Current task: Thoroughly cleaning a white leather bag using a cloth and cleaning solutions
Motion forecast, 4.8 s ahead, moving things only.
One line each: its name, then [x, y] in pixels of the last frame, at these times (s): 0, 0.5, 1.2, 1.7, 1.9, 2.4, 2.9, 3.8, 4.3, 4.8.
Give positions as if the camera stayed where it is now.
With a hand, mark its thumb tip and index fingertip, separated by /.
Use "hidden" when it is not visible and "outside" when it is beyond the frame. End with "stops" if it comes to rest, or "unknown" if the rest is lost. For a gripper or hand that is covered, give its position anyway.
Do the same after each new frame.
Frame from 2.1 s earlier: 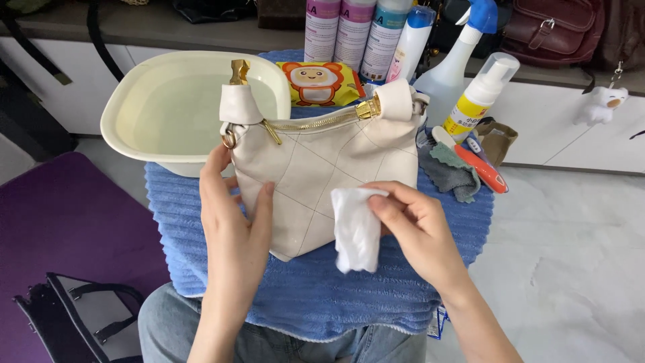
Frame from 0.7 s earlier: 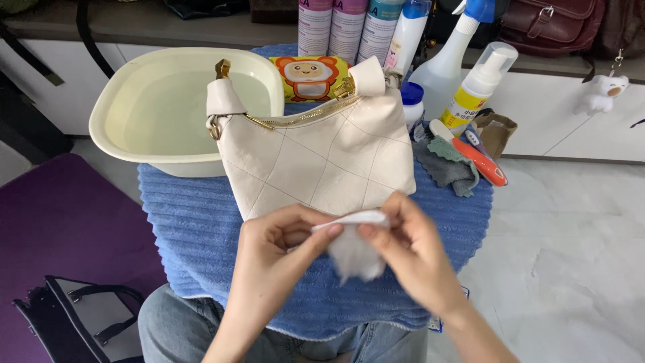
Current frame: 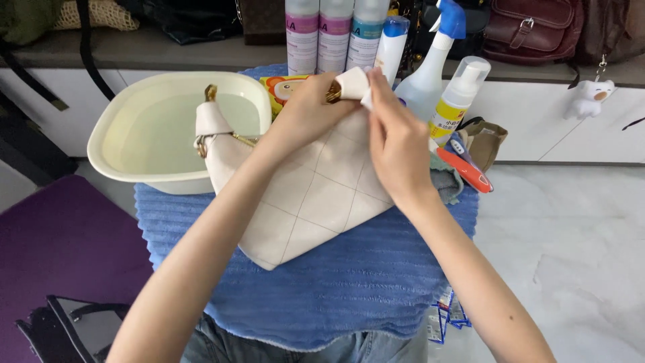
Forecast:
white quilted leather bag: [307, 182] [311, 180] [300, 187] [302, 180] [303, 181] [303, 182] [301, 188] [293, 185] [291, 184] [322, 205]
white cleaning wipe: [369, 98] [391, 195] [351, 120] [445, 87] [346, 99] [365, 97] [343, 131] [373, 153] [379, 169] [359, 182]
left hand: [355, 101]/[350, 101] [364, 113]/[369, 93] [327, 126]/[357, 114] [360, 124]/[331, 130] [347, 127]/[334, 125] [339, 120]/[342, 117] [338, 146]/[337, 146] [339, 182]/[335, 188] [338, 183]/[339, 185] [353, 155]/[362, 169]
right hand: [375, 108]/[374, 71] [401, 200]/[376, 190] [359, 153]/[336, 120] [483, 62]/[471, 38] [361, 116]/[343, 78] [372, 103]/[357, 82] [353, 142]/[331, 122] [386, 150]/[360, 136] [387, 155]/[366, 146] [385, 181]/[380, 171]

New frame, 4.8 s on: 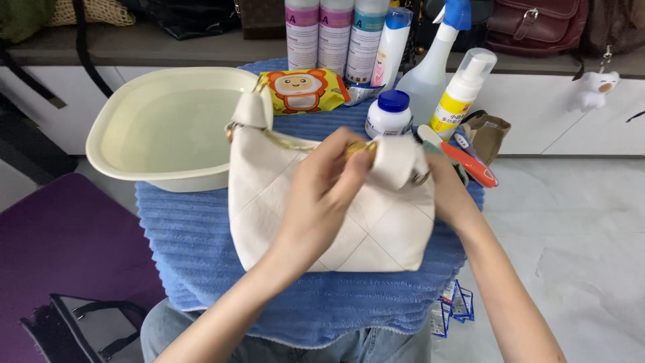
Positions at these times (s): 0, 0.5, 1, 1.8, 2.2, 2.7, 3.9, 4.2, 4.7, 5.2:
white quilted leather bag: [331, 202] [391, 213] [274, 244] [266, 246] [257, 242] [259, 241] [248, 222] [246, 222] stops
white cleaning wipe: [365, 178] [345, 191] [325, 204] [285, 219] [293, 252] [322, 215] [304, 281] [275, 290] [296, 216] [307, 200]
left hand: [360, 150]/[370, 164] [339, 101]/[358, 99] [122, 203]/[132, 204] [197, 272]/[126, 245] [185, 264]/[104, 234] [185, 260]/[105, 239] [166, 248]/[103, 230] [161, 241]/[101, 219] [156, 237]/[93, 217] [154, 233]/[78, 215]
right hand: [391, 177]/[385, 166] [429, 171]/[424, 151] [337, 195]/[310, 174] [307, 267]/[281, 228] [312, 305]/[285, 255] [315, 288]/[307, 224] [273, 338]/[278, 305] [273, 333]/[254, 317] [295, 312]/[295, 224] [328, 266]/[307, 212]

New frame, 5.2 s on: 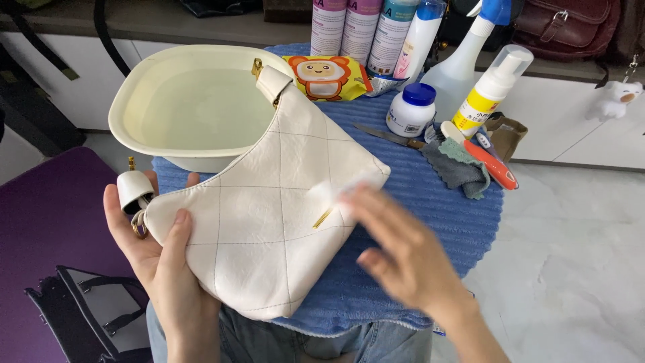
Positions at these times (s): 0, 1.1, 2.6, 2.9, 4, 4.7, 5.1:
white quilted leather bag: [272, 204] [335, 183] [346, 176] [355, 176] [336, 181] [363, 194] [384, 190]
white cleaning wipe: [343, 190] [386, 117] [334, 129] [304, 146] [355, 203] [395, 193] [430, 196]
left hand: [185, 213]/[108, 189] [294, 154]/[286, 138] [268, 190]/[285, 164] [277, 193]/[283, 173] [251, 175]/[262, 164] [358, 193]/[367, 193] [379, 200]/[412, 193]
right hand: [365, 259]/[339, 202] [382, 163]/[383, 122] [309, 239]/[322, 155] [300, 295]/[297, 189] [320, 291]/[337, 214] [408, 245]/[400, 208] [406, 219]/[433, 208]

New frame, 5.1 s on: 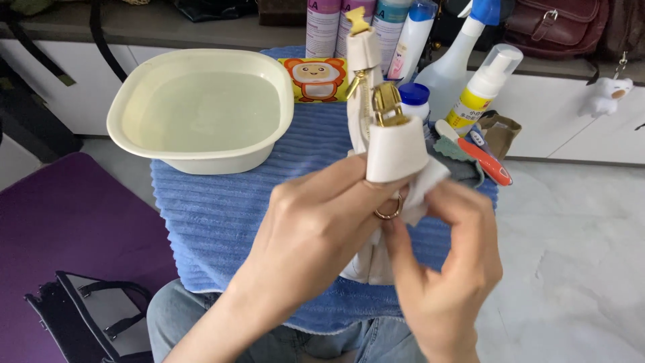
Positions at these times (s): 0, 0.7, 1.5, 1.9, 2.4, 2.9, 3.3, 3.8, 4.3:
white quilted leather bag: [378, 182] [382, 182] [360, 174] [343, 161] [341, 163] [320, 168] [325, 167] [331, 169] [338, 167]
white cleaning wipe: [423, 187] [374, 267] [353, 219] [351, 265] [306, 190] [348, 233] [294, 152] [385, 149] [334, 151]
left hand: [374, 191]/[405, 183] [378, 195]/[387, 197] [348, 167]/[357, 166] [309, 124]/[310, 133] [287, 121]/[294, 124] [243, 127]/[250, 118] [254, 142]/[257, 134] [289, 156]/[290, 152] [299, 164]/[306, 165]
right hand: [401, 211]/[427, 198] [378, 276]/[390, 281] [353, 230]/[332, 215] [373, 258]/[349, 265] [303, 186]/[306, 179] [358, 218]/[358, 216] [282, 172]/[285, 146] [387, 142]/[396, 133] [321, 155]/[327, 149]

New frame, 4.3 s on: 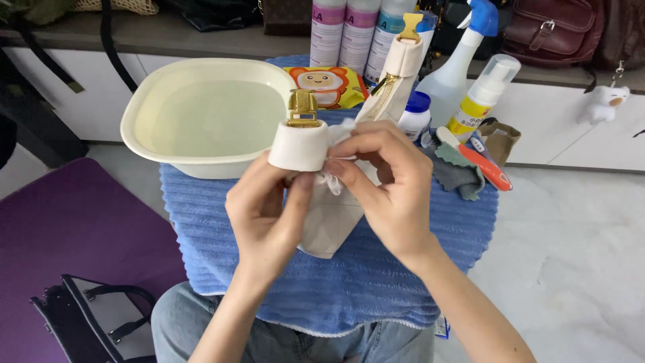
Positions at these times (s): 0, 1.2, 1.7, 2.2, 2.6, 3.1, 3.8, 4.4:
white quilted leather bag: [345, 171] [347, 181] [328, 175] [340, 171] [331, 175] stops
white cleaning wipe: [341, 156] [294, 159] [309, 149] [312, 167] [328, 133] [334, 119] [359, 138] [346, 201]
left hand: [307, 169]/[314, 169] [313, 174]/[329, 156] [255, 168]/[262, 173] [254, 168]/[266, 162] [261, 177]/[271, 167] [264, 173]/[273, 169] [239, 167]/[248, 161] [236, 167]/[243, 161]
right hand: [329, 160]/[335, 154] [337, 145]/[306, 152] [332, 175]/[315, 154] [321, 184]/[305, 160] [349, 135]/[334, 133] [354, 146]/[342, 119] [359, 151]/[361, 154] [338, 207]/[349, 229]

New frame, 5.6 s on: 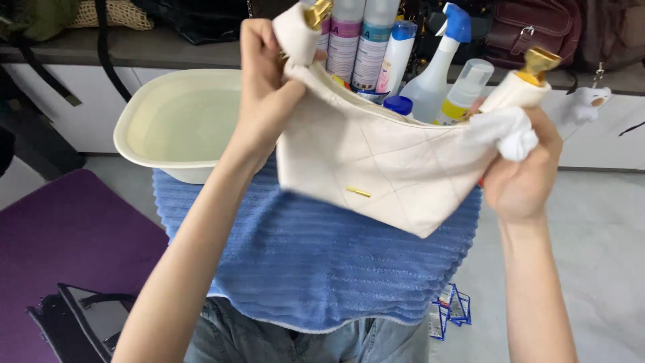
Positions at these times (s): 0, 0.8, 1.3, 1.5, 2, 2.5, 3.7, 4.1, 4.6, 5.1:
white quilted leather bag: [383, 161] [361, 150] [376, 151] [367, 142] [370, 147] [365, 155] [333, 179] [332, 185] [334, 174] [328, 172]
white cleaning wipe: [502, 131] [400, 231] [456, 156] [384, 164] [408, 176] [402, 207] [334, 193] [379, 222] [353, 218] [369, 205]
left hand: [300, 79]/[273, 49] [438, 193]/[440, 152] [389, 171]/[408, 149] [363, 177]/[393, 143] [383, 185]/[386, 168] [362, 184]/[366, 174] [320, 240]/[300, 242] [323, 241]/[302, 242] [322, 221]/[303, 218] [302, 212]/[286, 203]
right hand: [518, 136]/[497, 122] [416, 238]/[408, 201] [470, 181]/[479, 177] [391, 187]/[395, 191] [421, 207]/[427, 175] [405, 224]/[408, 222] [354, 237]/[335, 195] [387, 230]/[372, 194] [362, 221]/[353, 208] [376, 209]/[368, 199]

